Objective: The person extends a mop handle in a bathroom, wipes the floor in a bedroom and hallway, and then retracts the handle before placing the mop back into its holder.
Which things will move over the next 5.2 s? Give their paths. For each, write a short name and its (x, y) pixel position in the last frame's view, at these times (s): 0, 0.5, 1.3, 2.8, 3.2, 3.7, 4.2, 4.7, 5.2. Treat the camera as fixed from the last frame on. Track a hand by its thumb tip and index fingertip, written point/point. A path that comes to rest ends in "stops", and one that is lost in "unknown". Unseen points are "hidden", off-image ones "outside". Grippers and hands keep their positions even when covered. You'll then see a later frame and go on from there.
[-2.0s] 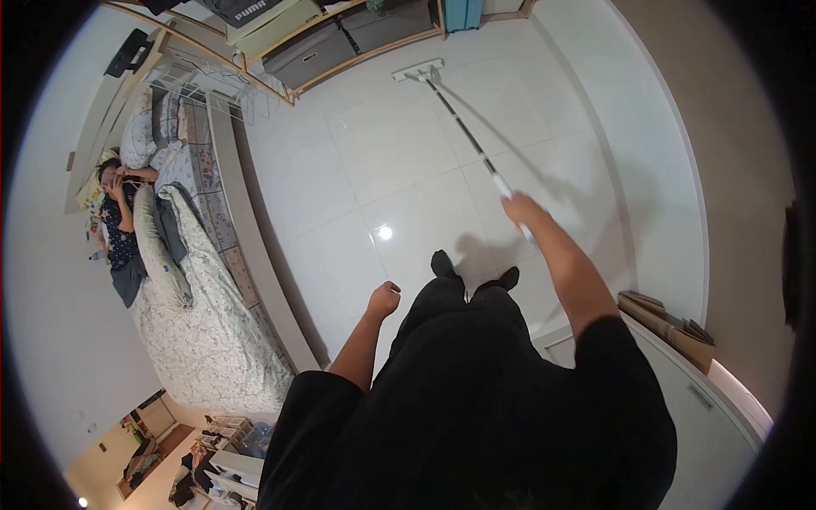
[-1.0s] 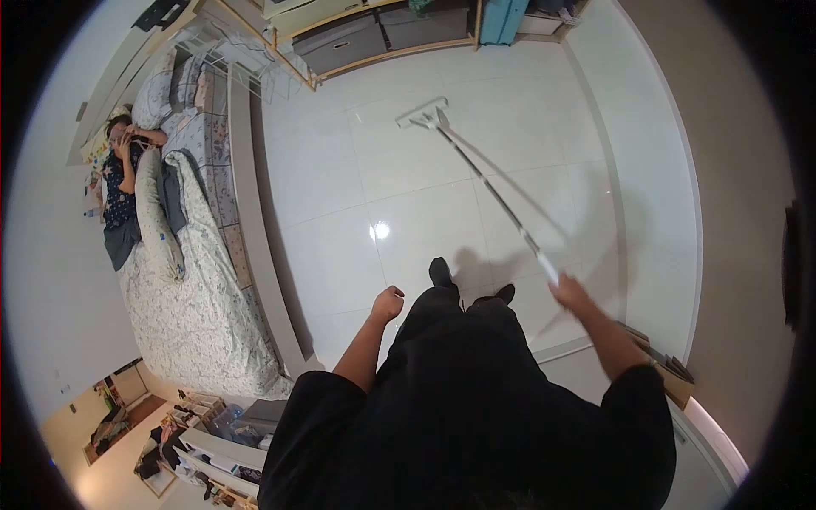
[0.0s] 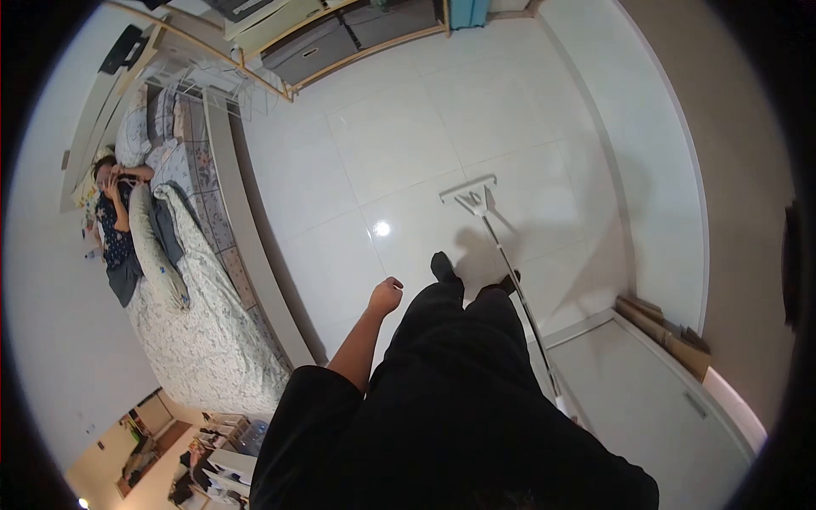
white flat mop with metal pole: (501, 250) (460, 126) (558, 270) (411, 112) (472, 174) (467, 89) (541, 185) (593, 115) (614, 214)
left hand: (396, 292)/(400, 287) (385, 313)/(388, 308) (490, 324)/(490, 305) (461, 189)/(461, 186) (547, 347)/(547, 343) (481, 173)/(488, 170) (546, 356)/(550, 356) (576, 177)/(577, 176) (605, 359)/(606, 358)
right hand: (561, 422)/(570, 425) (498, 210)/(495, 211) (593, 379)/(595, 372) (472, 200)/(468, 180) (562, 367)/(569, 343) (495, 191)/(500, 180) (563, 386)/(569, 370) (591, 204)/(589, 194) (629, 383)/(625, 371)

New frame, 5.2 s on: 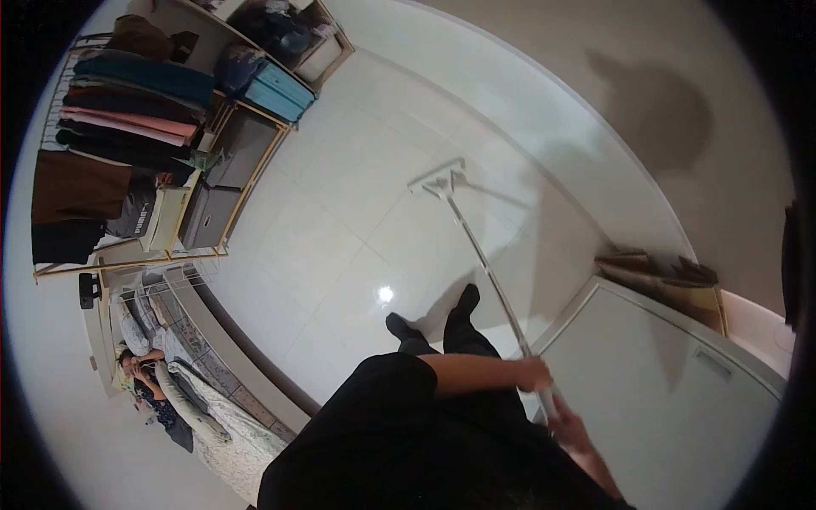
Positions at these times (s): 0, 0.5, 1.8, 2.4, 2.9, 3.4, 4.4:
white flat mop with metal pole: (467, 228) (394, 139) (354, 61) (416, 103) (420, 91) (495, 149) (396, 200)
left hand: (535, 386)/(539, 383) (446, 211)/(449, 198) (412, 101)/(414, 101) (505, 201)/(505, 201) (478, 154)/(476, 152) (575, 249)/(576, 247) (488, 270)/(489, 267)
right hand: (552, 418)/(554, 399) (453, 223)/(454, 207) (427, 107)/(426, 96) (524, 204)/(525, 186) (508, 160)/(497, 145) (608, 260)/(604, 251) (510, 286)/(507, 270)

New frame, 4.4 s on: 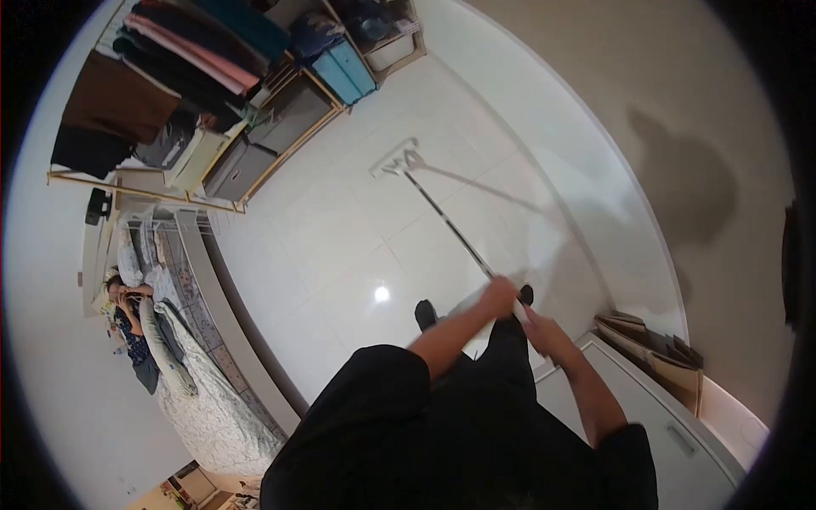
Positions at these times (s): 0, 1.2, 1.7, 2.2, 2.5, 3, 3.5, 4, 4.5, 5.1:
white flat mop with metal pole: (442, 214) (349, 262) (327, 299) (409, 331) (351, 315) (332, 328) (284, 288) (277, 299) (335, 300) (329, 271)
left hand: (506, 303)/(507, 300) (430, 329)/(431, 326) (396, 327)/(395, 321) (531, 408)/(528, 401) (416, 350)/(418, 346) (428, 392)/(428, 388) (349, 328)/(353, 326) (342, 336)/(345, 330) (397, 396)/(399, 393) (398, 334)/(398, 329)
right hand: (527, 323)/(527, 309) (440, 347)/(446, 337) (403, 344)/(411, 342) (551, 425)/(553, 414) (433, 373)/(437, 369) (425, 418)/(430, 408) (351, 354)/(358, 349) (339, 359)/(347, 357) (400, 428)/(410, 425) (394, 378)/(394, 361)

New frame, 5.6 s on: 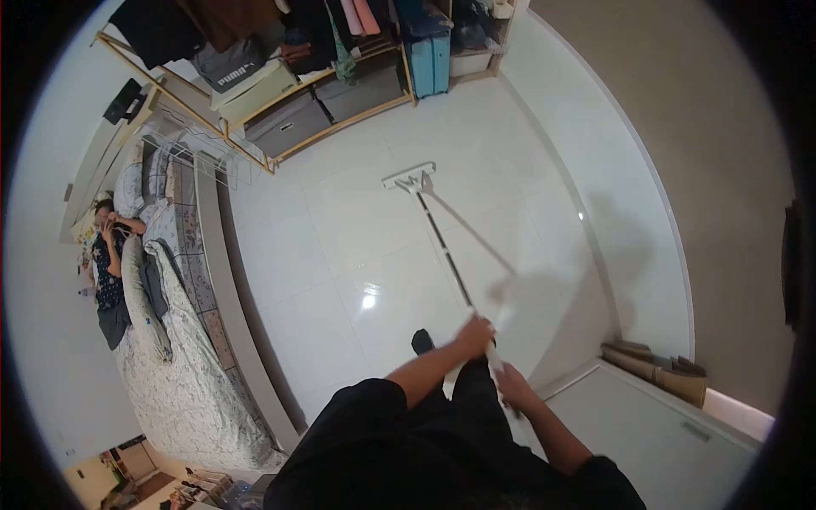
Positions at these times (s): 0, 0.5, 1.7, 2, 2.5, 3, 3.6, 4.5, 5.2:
white flat mop with metal pole: (442, 244) (505, 266) (559, 273) (543, 191) (552, 193) (549, 116) (606, 220) (589, 237) (408, 219)
left hand: (485, 341)/(488, 336) (553, 363)/(558, 351) (585, 418)/(586, 415) (569, 288)/(570, 285) (615, 334)/(614, 336) (576, 185)/(574, 183) (663, 348)/(661, 349) (638, 341)/(637, 338) (459, 280)/(456, 272)
right hand: (498, 371)/(497, 374) (581, 389)/(582, 372) (604, 429)/(604, 414) (575, 299)/(575, 287) (638, 326)/(633, 322) (590, 193)/(588, 185) (681, 351)/(679, 336) (663, 343)/(658, 325) (471, 296)/(471, 280)

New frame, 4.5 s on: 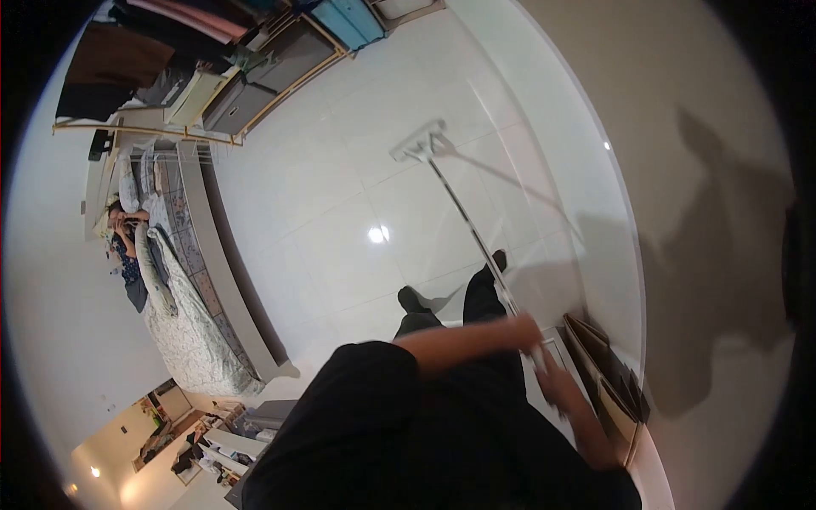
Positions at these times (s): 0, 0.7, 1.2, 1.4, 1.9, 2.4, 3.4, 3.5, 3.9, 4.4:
white flat mop with metal pole: (460, 209) (263, 210) (299, 287) (305, 280) (243, 252) (354, 262) (400, 310) (399, 285) (372, 304) (311, 369)
left hand: (523, 351)/(524, 345) (318, 254)/(316, 247) (376, 352)/(379, 345) (385, 401)/(392, 396) (299, 285)/(300, 279) (379, 418)/(390, 421) (274, 384)/(273, 381) (270, 378)/(267, 367) (239, 345)/(238, 335) (219, 329)/(220, 331)
right hand: (539, 373)/(547, 344) (307, 275)/(314, 259) (365, 366)/(372, 351) (375, 416)/(386, 399) (292, 308)/(290, 291) (371, 453)/(386, 445) (394, 406)/(403, 410) (396, 374)/(403, 378) (364, 380)/(366, 386) (279, 428)/(284, 432)

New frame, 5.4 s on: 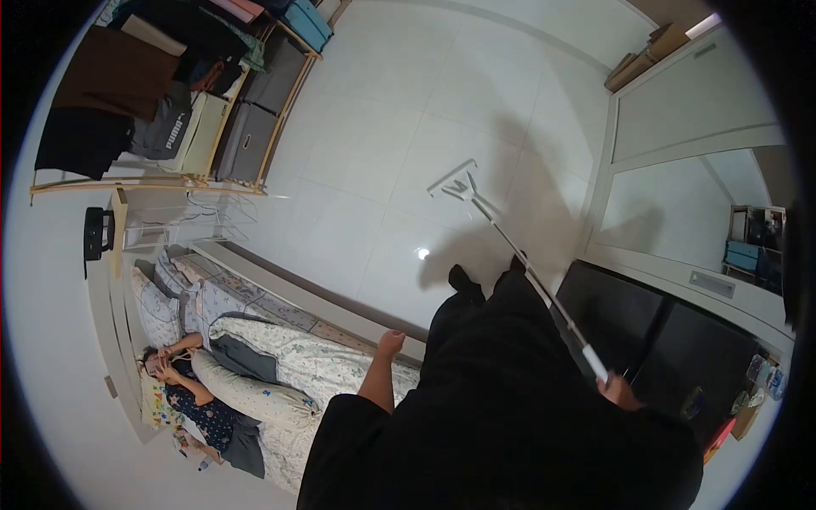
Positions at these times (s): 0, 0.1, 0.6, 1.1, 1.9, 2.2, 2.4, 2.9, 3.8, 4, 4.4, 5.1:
white flat mop with metal pole: (518, 252) (515, 234) (390, 153) (488, 218) (342, 174) (404, 245) (366, 234) (330, 226) (523, 254) (543, 220) (528, 304) (572, 218)
left hand: (404, 334)/(404, 338) (402, 330)/(400, 332) (411, 310)/(407, 308) (395, 336)/(391, 335) (355, 313)/(356, 323) (314, 329)/(314, 334) (317, 330)/(317, 332) (346, 334)/(343, 339) (426, 337)/(411, 338) (405, 350)/(389, 349) (436, 346)/(419, 343) (434, 294)/(415, 294)
right hand: (600, 380)/(610, 380) (609, 340)/(617, 339) (473, 196)/(495, 206) (625, 312)/(637, 310) (439, 224)/(458, 229) (567, 344)/(571, 334) (483, 296)/(500, 292) (408, 263)/(424, 266) (524, 353)/(524, 353) (541, 297)/(542, 301) (516, 424)/(520, 424) (554, 317)/(562, 300)

